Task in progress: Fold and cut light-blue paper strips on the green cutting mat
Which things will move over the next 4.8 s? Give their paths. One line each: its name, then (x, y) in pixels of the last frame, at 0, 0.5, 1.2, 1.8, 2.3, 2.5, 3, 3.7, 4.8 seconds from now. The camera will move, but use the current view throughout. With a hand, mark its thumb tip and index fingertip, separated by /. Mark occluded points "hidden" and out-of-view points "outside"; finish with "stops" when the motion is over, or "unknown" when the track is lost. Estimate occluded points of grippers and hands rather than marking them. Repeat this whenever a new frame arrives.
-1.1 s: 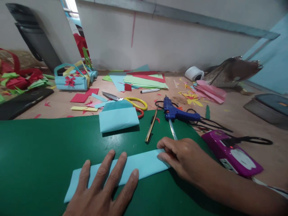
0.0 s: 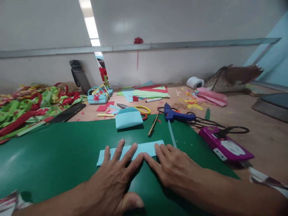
light-blue folded paper strip: (131, 153) (133, 155) (133, 152) (135, 151) (133, 148) (135, 152) (117, 140) (139, 143) (131, 152)
left hand: (146, 208)/(144, 155) (148, 204)/(146, 158) (120, 201)/(125, 156) (130, 169)/(130, 150) (139, 156)/(141, 156) (143, 157)/(146, 156) (122, 144)/(128, 142) (106, 153)/(116, 149) (134, 163)/(146, 150)
right hand: (160, 165)/(145, 154) (183, 161)/(172, 153) (165, 162)/(153, 157) (161, 162)/(157, 163) (156, 153)/(147, 147) (153, 158)/(145, 154) (173, 137)/(164, 136) (166, 146)/(157, 145) (159, 131)/(156, 133)

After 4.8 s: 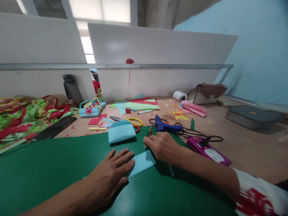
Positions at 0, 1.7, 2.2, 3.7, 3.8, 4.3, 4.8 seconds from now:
light-blue folded paper strip: (124, 167) (114, 161) (117, 164) stops
gold and black utility knife: (148, 137) hidden (160, 159) hidden (157, 160) (156, 163) (151, 164)
left hand: (127, 179)/(138, 163) (117, 168)/(128, 159) (131, 154)/(139, 154) (129, 154)/(137, 151) (130, 155)/(136, 155) stops

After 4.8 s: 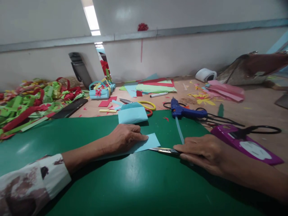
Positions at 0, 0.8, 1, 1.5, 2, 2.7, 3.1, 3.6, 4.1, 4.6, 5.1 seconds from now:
light-blue folded paper strip: (128, 148) (127, 147) (127, 147) (130, 147) (132, 148) (132, 148) (133, 148) (131, 147) (131, 148) (132, 147) (137, 146)
gold and black utility knife: (166, 151) (157, 153) (150, 152) (148, 152) (154, 150) (149, 155) (139, 160) (128, 165) (118, 171) (106, 186) (164, 113)
left hand: (141, 138)/(148, 139) (142, 139)/(147, 140) (142, 138)/(147, 140) (143, 136)/(146, 138) (132, 142)/(141, 141) (128, 147)/(137, 146) (128, 147)/(136, 146) (129, 148)/(136, 146) (128, 148)/(135, 146) (128, 148)/(135, 146) (138, 158)/(140, 146)
right hand: (181, 155)/(173, 154) (169, 157)/(165, 158) (164, 156)/(165, 161) (159, 155)/(156, 156) (166, 151)/(163, 151) (161, 158)/(155, 156) (150, 163)/(149, 164) (138, 167)/(141, 171) (128, 173)/(134, 177) (123, 186)/(129, 189) (174, 119)/(166, 107)

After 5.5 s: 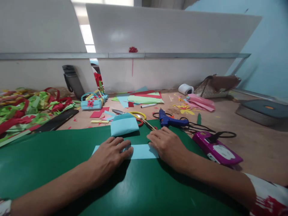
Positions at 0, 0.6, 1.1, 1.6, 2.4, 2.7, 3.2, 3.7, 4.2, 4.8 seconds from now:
light-blue folded paper strip: (130, 152) (133, 146) (133, 147) (132, 148) (135, 137) (137, 160) (134, 166) (135, 162) (134, 160) (135, 159)
left hand: (125, 155)/(132, 152) (131, 154)/(131, 149) (132, 156)/(132, 147) (128, 152)/(130, 153) (117, 139)/(118, 144) (126, 162)/(126, 165) (123, 181)/(128, 178) (116, 170)/(118, 180) (118, 163)/(115, 176) (122, 160)/(119, 171)
right hand: (150, 141)/(149, 140) (154, 149)/(153, 155) (153, 146)/(152, 149) (152, 143)/(151, 140) (156, 137)/(153, 136) (154, 155)/(150, 160) (156, 166)/(157, 177) (152, 160)/(159, 167) (150, 162)/(154, 165) (151, 154)/(157, 162)

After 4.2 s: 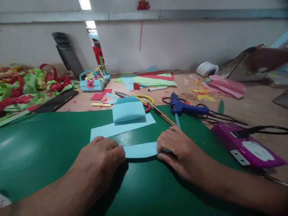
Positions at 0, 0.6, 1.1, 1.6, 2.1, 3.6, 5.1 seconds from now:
left hand: (120, 153)/(117, 166) (126, 150)/(122, 161) (126, 148)/(122, 157) (121, 150)/(120, 159) (120, 151)/(118, 159) (125, 158)/(146, 153) (126, 163)/(139, 153)
right hand: (158, 155)/(162, 159) (159, 146)/(167, 156) (161, 143)/(168, 152) (160, 142)/(167, 152) (160, 143)/(168, 153) (159, 159)/(146, 154) (156, 154)/(149, 150)

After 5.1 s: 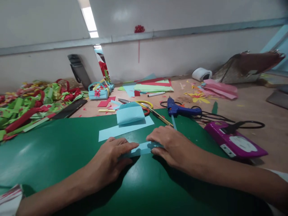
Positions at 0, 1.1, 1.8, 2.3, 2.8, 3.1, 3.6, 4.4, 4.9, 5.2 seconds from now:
light-blue folded paper strip: (140, 149) (126, 148) (127, 149) (128, 149) (128, 148) (128, 149) (131, 148) (128, 149) (132, 149) (138, 147)
left hand: (129, 157)/(139, 148) (112, 148)/(105, 158) (111, 149)/(109, 156) (111, 149)/(108, 157) (112, 149)/(108, 157) (111, 149)/(117, 145) (118, 153)/(140, 152) (101, 158)/(115, 157) (134, 174)/(136, 158) (139, 170)/(138, 163)
right hand: (153, 149)/(148, 145) (143, 145)/(150, 152) (143, 144)/(151, 152) (144, 145)/(150, 151) (144, 146)/(150, 151) (144, 146)/(148, 148) (145, 146)/(148, 148) (145, 146)/(148, 148) (145, 146)/(148, 148) (159, 141)/(158, 144)

